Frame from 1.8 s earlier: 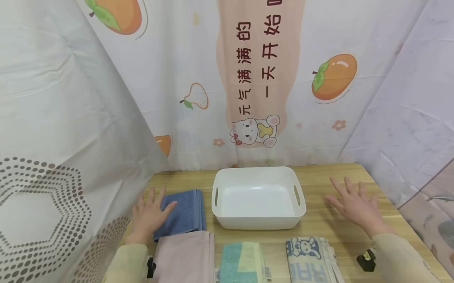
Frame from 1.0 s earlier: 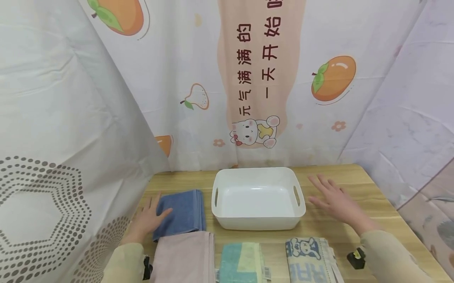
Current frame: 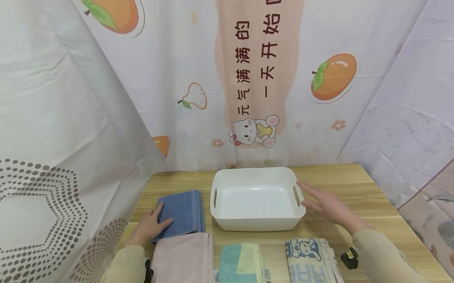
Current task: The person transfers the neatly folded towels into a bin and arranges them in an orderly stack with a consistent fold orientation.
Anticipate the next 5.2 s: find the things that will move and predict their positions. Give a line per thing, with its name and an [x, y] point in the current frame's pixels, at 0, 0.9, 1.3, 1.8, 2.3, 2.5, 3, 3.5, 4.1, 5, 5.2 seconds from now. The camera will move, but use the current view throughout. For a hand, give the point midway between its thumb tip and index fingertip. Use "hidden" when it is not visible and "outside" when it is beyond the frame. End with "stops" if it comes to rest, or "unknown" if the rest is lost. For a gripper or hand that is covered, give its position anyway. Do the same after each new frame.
folded blue towel: [179, 213] [179, 213] [179, 213] [179, 213] [178, 213] [179, 212] [179, 211] [178, 207] [177, 197] [184, 178] [187, 175]
left hand: [162, 214] [163, 216] [161, 216] [159, 213] [156, 208] [154, 207] [157, 204] [159, 198] [161, 184] [165, 167] [168, 164]

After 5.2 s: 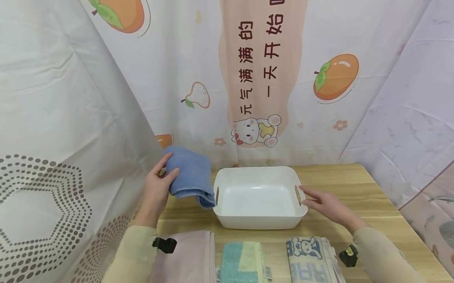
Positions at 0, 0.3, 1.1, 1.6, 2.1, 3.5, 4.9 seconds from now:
folded blue towel: [190, 173] [196, 170] [214, 169] [223, 172] [233, 174] [248, 176] [251, 187]
left hand: [171, 162] [177, 159] [194, 156] [205, 158] [216, 160] [231, 162] [227, 175]
right hand: [302, 197] [302, 197] [303, 188] [287, 184] [271, 181] [266, 176] [277, 169]

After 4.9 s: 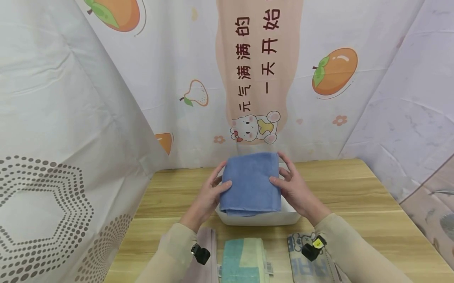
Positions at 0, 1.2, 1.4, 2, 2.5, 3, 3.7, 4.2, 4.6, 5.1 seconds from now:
left hand: [226, 173] [221, 174] [221, 175] [221, 171] [229, 174] [234, 177] [234, 177] [235, 177] [235, 179] [237, 182]
right hand: [275, 166] [276, 168] [276, 169] [275, 171] [277, 174] [271, 174] [271, 175] [269, 174] [268, 176] [269, 180]

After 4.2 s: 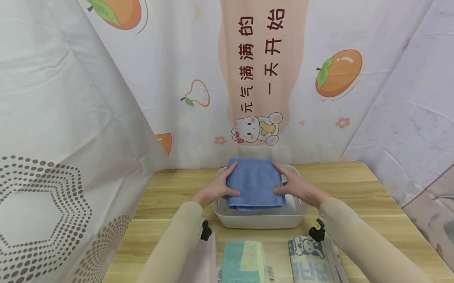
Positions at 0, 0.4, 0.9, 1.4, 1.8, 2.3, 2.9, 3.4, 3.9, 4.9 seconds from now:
folded blue towel: [255, 184] [254, 185] [255, 189] [257, 192] [257, 195] [256, 196] stops
left hand: [237, 179] [236, 181] [238, 184] [239, 188] [240, 192] [241, 189] [240, 191] [240, 193] [238, 195] [236, 185]
right hand: [271, 177] [270, 178] [271, 182] [273, 185] [272, 188] [272, 191] [272, 193] [273, 196] [275, 198] [277, 192]

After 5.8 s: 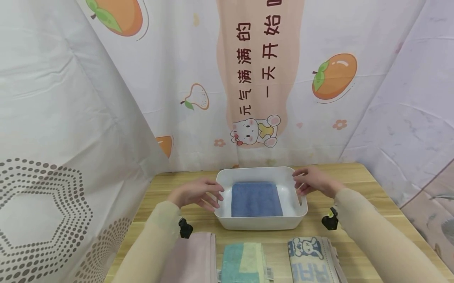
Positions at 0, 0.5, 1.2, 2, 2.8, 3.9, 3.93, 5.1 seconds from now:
folded pale pink towel: [191, 259] [191, 259] [191, 259] [191, 259] [191, 259] [191, 259] [191, 259] [183, 251]
left hand: [220, 192] [209, 197] [195, 204] [182, 215] [168, 229] [164, 242] [164, 242] [163, 247]
right hand: [294, 178] [300, 180] [301, 189] stops

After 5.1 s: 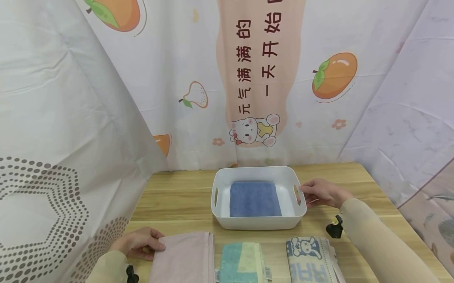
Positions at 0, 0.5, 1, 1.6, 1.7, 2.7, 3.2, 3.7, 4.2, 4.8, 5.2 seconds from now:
folded pale pink towel: [183, 259] [183, 258] [183, 259] [183, 260] [184, 259] [181, 254] [180, 248] [183, 238] [193, 232] [205, 229] [213, 225]
left hand: [161, 248] [160, 249] [160, 250] [161, 252] [161, 252] [165, 233] [167, 225] [172, 215] [182, 211] [193, 208] [200, 204]
right hand: [299, 192] [300, 192] [299, 192] [299, 192] [299, 192] [299, 192] [299, 192] [299, 192] [299, 191] [300, 185] [294, 175]

